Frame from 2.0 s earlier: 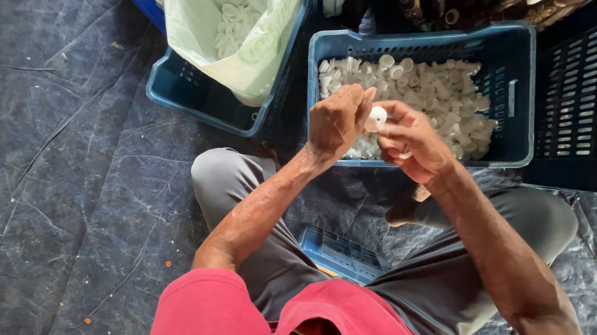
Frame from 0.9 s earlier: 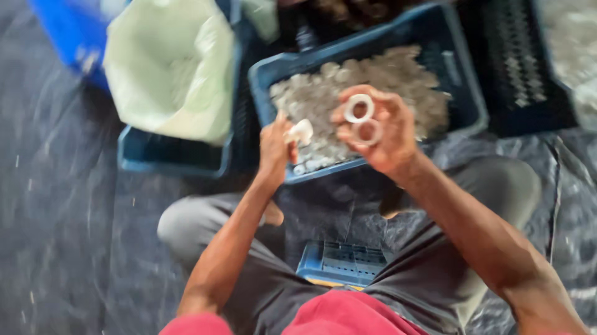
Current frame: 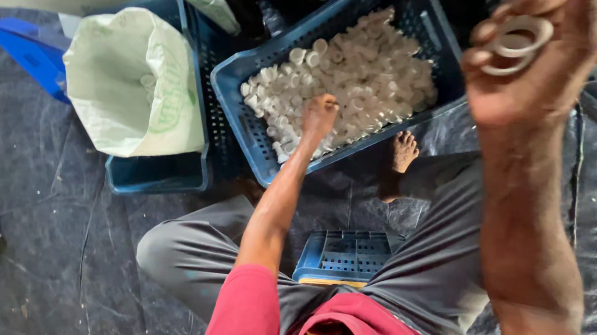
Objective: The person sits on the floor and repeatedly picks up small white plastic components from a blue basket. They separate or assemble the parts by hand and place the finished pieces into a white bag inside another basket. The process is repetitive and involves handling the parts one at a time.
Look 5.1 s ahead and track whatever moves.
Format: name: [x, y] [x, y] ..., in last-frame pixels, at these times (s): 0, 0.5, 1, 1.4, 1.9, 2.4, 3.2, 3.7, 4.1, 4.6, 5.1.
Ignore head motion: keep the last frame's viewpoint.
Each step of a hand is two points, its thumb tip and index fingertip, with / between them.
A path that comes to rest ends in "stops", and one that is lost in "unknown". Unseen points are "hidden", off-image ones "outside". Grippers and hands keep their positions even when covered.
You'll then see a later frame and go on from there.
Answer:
white plastic tap body: hidden hidden [270, 139] [242, 147] [249, 148] [239, 142] [244, 147] [245, 146] [245, 146] [246, 147] [250, 141]
bunch of white plastic rings: [515, 45] [462, 38] [333, 126] [276, 165] [276, 160] [257, 153] [270, 160] [276, 154] [274, 152] [275, 150] [269, 145]
left hand: [342, 100]/[340, 92] [361, 87]/[362, 77] [266, 137]/[272, 118] [232, 150]/[233, 135] [237, 145]/[236, 149] [220, 124]/[240, 136] [221, 132]/[229, 145] [223, 133]/[227, 145] [225, 132]/[227, 146] [226, 133]/[227, 145] [230, 119]/[252, 134]
right hand: outside/[535, 25] outside/[471, 1] [313, 102]/[309, 102] [250, 143]/[252, 150] [250, 136]/[254, 138] [238, 159]/[236, 125] [245, 152]/[248, 132] [253, 143]/[252, 130] [252, 138]/[249, 129] [257, 125]/[248, 132] [251, 154]/[246, 131]

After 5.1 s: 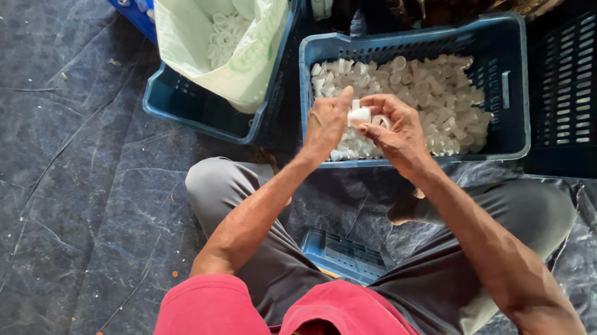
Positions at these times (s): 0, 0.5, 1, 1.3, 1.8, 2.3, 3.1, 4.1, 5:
white plastic tap body: [357, 114] [372, 114] [348, 125] [516, 99] hidden hidden hidden hidden hidden
white plastic tap body: hidden hidden hidden hidden hidden hidden [368, 117] [356, 104] [363, 112]
bunch of white plastic rings: [381, 124] [395, 129] [439, 122] [521, 112] outside outside [402, 141] [386, 120] [388, 138]
left hand: [352, 87]/[351, 110] [372, 125]/[376, 99] [348, 123]/[348, 132] [491, 91]/[496, 94] [415, 100]/[416, 99] [434, 115]/[441, 110] [378, 126]/[373, 90] [353, 84]/[351, 91] [361, 100]/[354, 98]
right hand: [361, 126]/[362, 104] [382, 115]/[378, 107] [453, 100]/[431, 92] [536, 97]/[529, 89] outside outside [378, 124]/[373, 113] [367, 122]/[368, 91] [376, 123]/[369, 102]

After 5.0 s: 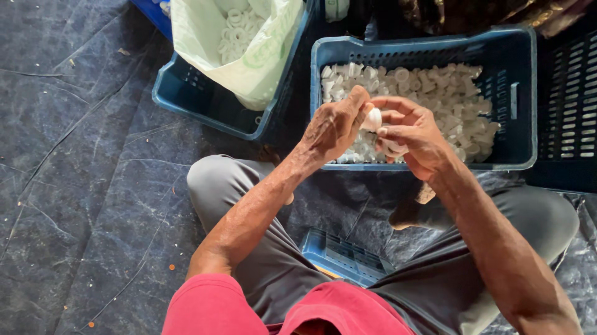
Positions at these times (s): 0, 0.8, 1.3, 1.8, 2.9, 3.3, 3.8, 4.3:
white plastic tap body: [370, 119] [376, 130] [374, 127] [374, 118] outside hidden hidden hidden
bunch of white plastic rings: [395, 146] [395, 146] [396, 148] [402, 147] [547, 101] [561, 108] [409, 121] hidden
left hand: [369, 107]/[362, 104] [376, 117]/[368, 114] [374, 114]/[364, 114] [370, 134]/[376, 103] [509, 96]/[551, 100] [489, 140]/[492, 131] [376, 182]/[371, 171] [311, 75]/[307, 74]
right hand: [383, 131]/[377, 109] [381, 113]/[370, 124] [382, 122]/[370, 118] [386, 124]/[383, 109] [556, 84]/[555, 70] [569, 90]/[571, 78] [405, 93]/[397, 96] outside

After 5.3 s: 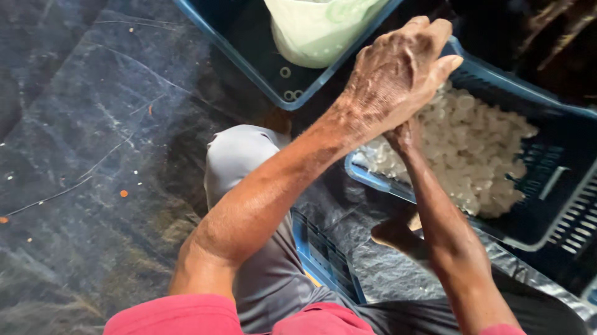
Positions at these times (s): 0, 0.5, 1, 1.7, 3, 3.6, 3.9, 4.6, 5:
white plastic tap body: hidden [421, 154] [475, 204] [481, 212] [471, 214] [456, 198] [457, 153] [449, 91] [427, 166]
white plastic ring: hidden hidden hidden hidden hidden [485, 219] [554, 234] [480, 190] [457, 177]
left hand: [458, 60]/[435, 44] [444, 127]/[433, 110] [492, 188]/[468, 184] [504, 193]/[472, 192] [497, 199]/[464, 195] [467, 164]/[434, 186] [467, 129]/[447, 155] [471, 60]/[468, 74] [480, 144]/[452, 137]
right hand: [376, 121]/[389, 98] [416, 153]/[430, 136] [488, 213]/[486, 187] [494, 220]/[502, 201] [504, 204]/[465, 199] [455, 221]/[490, 200] [561, 240]/[563, 226] [410, 126]/[410, 111] [456, 150]/[458, 145]

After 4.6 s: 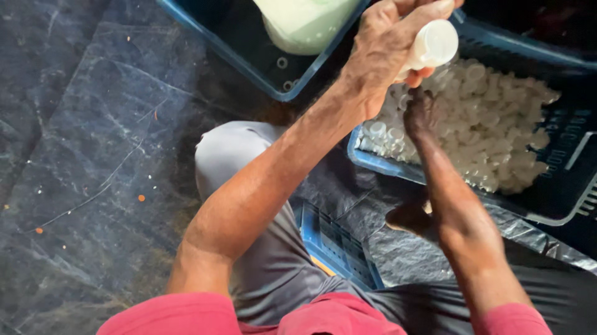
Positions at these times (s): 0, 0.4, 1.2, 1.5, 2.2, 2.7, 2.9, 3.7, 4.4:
white plastic tap body: [429, 47] [420, 133] [443, 209] [445, 213] [441, 214] [440, 219] [421, 196] outside hidden
white plastic tap body: hidden [450, 116] [493, 190] [487, 186] [488, 193] [487, 199] [460, 167] outside hidden
white plastic ring: [485, 156] [461, 145] [493, 233] [492, 222] [501, 233] [488, 233] [486, 221] [584, 258] outside
white plastic ring: hidden hidden hidden hidden hidden hidden [495, 187] [596, 238] outside
left hand: [446, 5]/[450, 25] [473, 102]/[445, 100] [487, 177]/[470, 171] [493, 181]/[468, 174] [489, 180]/[461, 175] [488, 185]/[460, 179] [461, 148]/[438, 156] [576, 191]/[561, 189] [409, 156]/[416, 143]
right hand: [410, 98]/[409, 82] [458, 117]/[460, 111] [501, 203]/[508, 182] [518, 179]/[484, 170] [536, 196]/[490, 178] [520, 194]/[470, 183] [489, 195]/[500, 174] outside outside

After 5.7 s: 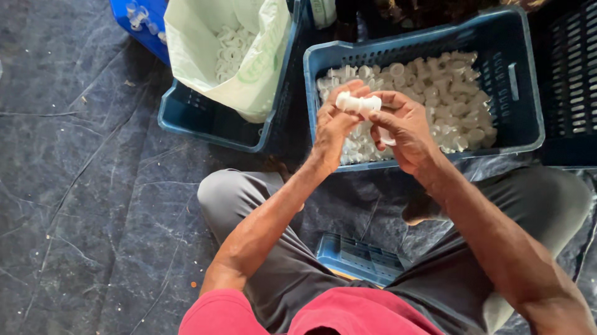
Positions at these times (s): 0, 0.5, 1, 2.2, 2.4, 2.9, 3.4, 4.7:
white plastic tap body: [357, 104] [368, 118] [368, 116] [370, 120] [367, 124] [372, 124] [354, 129] hidden
white plastic ring: [386, 137] [391, 131] [398, 145] [396, 148] [396, 149] [395, 152] [437, 126] [553, 107]
white plastic ring: hidden hidden hidden hidden hidden hidden [433, 96] [552, 93]
left hand: [362, 111]/[357, 86] [363, 90]/[356, 107] [362, 93]/[352, 110] [365, 99]/[356, 110] [358, 97]/[353, 113] [365, 101]/[356, 118] [352, 123]/[357, 128] [359, 138]/[355, 134]
right hand: [373, 113]/[369, 99] [367, 128]/[373, 97] [380, 123]/[380, 105] [375, 127]/[373, 113] [373, 134]/[373, 110] [375, 131]/[374, 117] [461, 89]/[424, 81] [579, 71]/[564, 87]

